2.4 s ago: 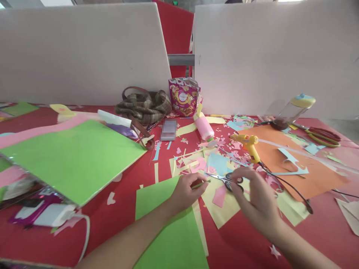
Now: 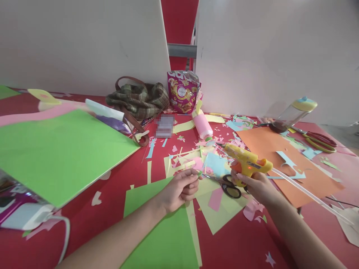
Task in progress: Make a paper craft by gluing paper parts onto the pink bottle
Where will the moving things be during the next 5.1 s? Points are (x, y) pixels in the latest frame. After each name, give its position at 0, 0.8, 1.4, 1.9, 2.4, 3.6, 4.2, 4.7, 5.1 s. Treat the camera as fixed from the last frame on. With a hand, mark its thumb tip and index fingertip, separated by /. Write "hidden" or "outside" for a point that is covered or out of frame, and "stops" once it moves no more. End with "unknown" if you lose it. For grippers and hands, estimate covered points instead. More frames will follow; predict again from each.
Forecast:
yellow hot glue gun: (247, 161) (241, 181) (238, 183) (238, 182) (238, 182) (245, 162) (258, 151) stops
left hand: (199, 177)/(196, 178) (199, 175)/(195, 177) (200, 177)/(196, 178) (201, 178)/(196, 181) (202, 180)/(197, 182) stops
right hand: (238, 175)/(233, 173) (238, 183)/(233, 179) (240, 184)/(231, 181) (238, 183)/(235, 184) (238, 183)/(236, 185) (240, 169)/(246, 166) (254, 158)/(259, 161) (253, 161)/(267, 158) (219, 182)/(214, 181)

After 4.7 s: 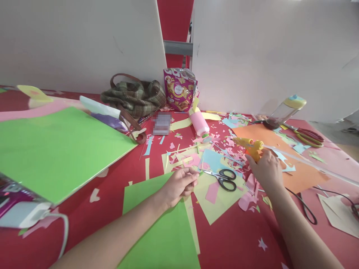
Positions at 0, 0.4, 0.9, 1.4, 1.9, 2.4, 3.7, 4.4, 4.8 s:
thin rolled green paper strip: (200, 172) (200, 172) (199, 169) (218, 154) hidden hidden hidden hidden hidden
left hand: (201, 176)/(197, 177) (201, 174)/(195, 175) (196, 170)/(192, 176) (194, 171)/(196, 173) (195, 176)/(195, 177) (197, 177)/(195, 176) (199, 179)/(196, 177) stops
right hand: (248, 155)/(260, 153) (215, 175)/(211, 174) (199, 172)/(198, 175) (219, 157)/(218, 158) (216, 160)/(214, 163) (218, 164)/(217, 167) (221, 162)/(215, 166) (220, 168)/(214, 169) (222, 172)/(214, 170)

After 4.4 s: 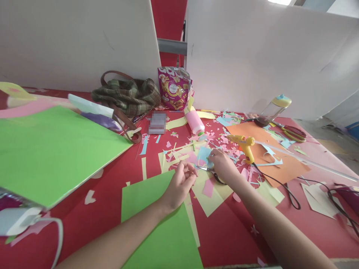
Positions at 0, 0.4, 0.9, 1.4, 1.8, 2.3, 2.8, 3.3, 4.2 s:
right hand: (216, 164)/(209, 165) (217, 168)/(209, 166) (218, 171)/(208, 163) (219, 174)/(209, 162) (223, 177)/(210, 163) (222, 177)/(210, 169) (221, 166)/(210, 162) (222, 171)/(210, 165) (217, 163)/(212, 166)

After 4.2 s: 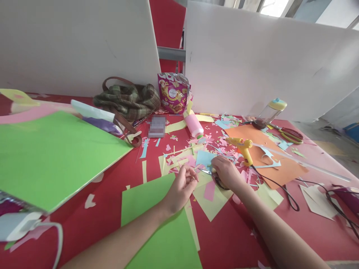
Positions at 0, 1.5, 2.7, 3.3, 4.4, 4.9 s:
yellow hot glue gun: (242, 145) (242, 145) (242, 145) (250, 143) (226, 167) (224, 168)
pink bottle with yellow paper wings: (194, 125) (193, 124) (197, 133) stops
thin rolled green paper strip: (211, 169) (195, 164) (193, 162) (193, 162) stops
left hand: (197, 180)/(195, 177) (194, 173)/(197, 176) (193, 172)/(194, 172) (194, 170)/(195, 172) (190, 166)/(194, 170) (190, 166)/(195, 170)
right hand: (217, 166)/(211, 169) (200, 134)/(203, 130) (236, 164)/(243, 165) (241, 151)/(244, 154) (218, 174)/(217, 178) (217, 175)/(219, 177)

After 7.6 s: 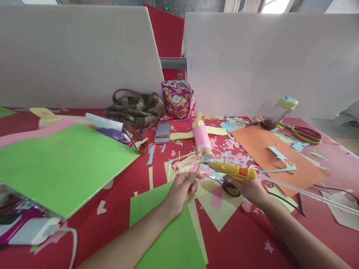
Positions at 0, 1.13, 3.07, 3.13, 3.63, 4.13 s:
yellow hot glue gun: (234, 171) (249, 152) hidden hidden (250, 153) (250, 153)
pink bottle with yellow paper wings: (201, 138) (201, 138) hidden (205, 117) (205, 147) (209, 144)
thin rolled green paper strip: (199, 167) (200, 169) (181, 157) (181, 157) (183, 159) (188, 156)
left hand: (197, 173)/(202, 179) (197, 174)/(202, 182) (183, 163)/(186, 167) (183, 163)/(186, 168) (185, 163)/(188, 168) (191, 167)/(190, 168)
right hand: (227, 178)/(227, 181) (244, 159)/(251, 158) unknown

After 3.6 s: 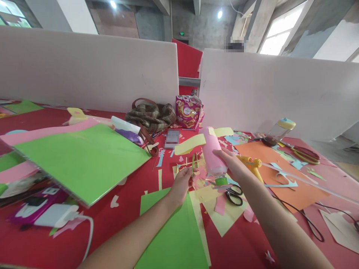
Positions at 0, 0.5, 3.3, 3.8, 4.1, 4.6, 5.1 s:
pink bottle with yellow paper wings: (214, 155) (218, 152) (218, 163) (218, 167) (219, 167) (217, 164) (217, 163)
thin rolled green paper strip: (193, 164) (197, 161) (187, 141) (187, 143) (187, 142) (188, 138) (191, 135)
left hand: (194, 168)/(196, 173) (200, 172)/(198, 172) (186, 142)/(190, 142) (188, 143)/(187, 141) (189, 144)/(185, 139) (189, 142)/(185, 137) (192, 139)/(189, 136)
right hand: (214, 151)/(211, 148) (219, 149)/(214, 146) (220, 160)/(209, 152) (221, 165)/(212, 153) (218, 165)/(209, 156) (218, 163)/(209, 155) (218, 161)/(210, 155)

